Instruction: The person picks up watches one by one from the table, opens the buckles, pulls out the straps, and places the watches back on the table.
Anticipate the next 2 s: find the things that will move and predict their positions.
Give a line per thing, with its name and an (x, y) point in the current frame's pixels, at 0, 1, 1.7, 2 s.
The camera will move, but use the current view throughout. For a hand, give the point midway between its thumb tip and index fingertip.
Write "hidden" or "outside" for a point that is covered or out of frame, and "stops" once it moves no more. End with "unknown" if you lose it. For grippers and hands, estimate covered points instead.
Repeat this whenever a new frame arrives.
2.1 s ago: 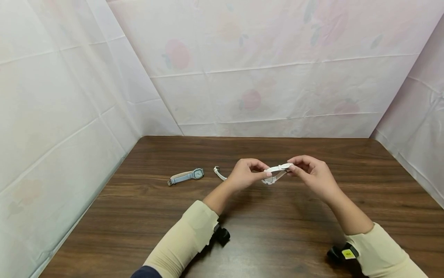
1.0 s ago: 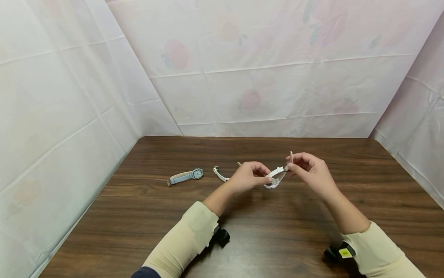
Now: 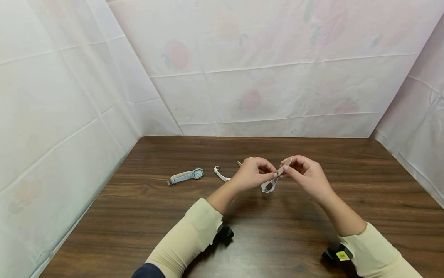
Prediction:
left hand: (271, 176) (268, 173) (264, 183) (263, 179)
right hand: (279, 168) (281, 166) (284, 160) (284, 158)

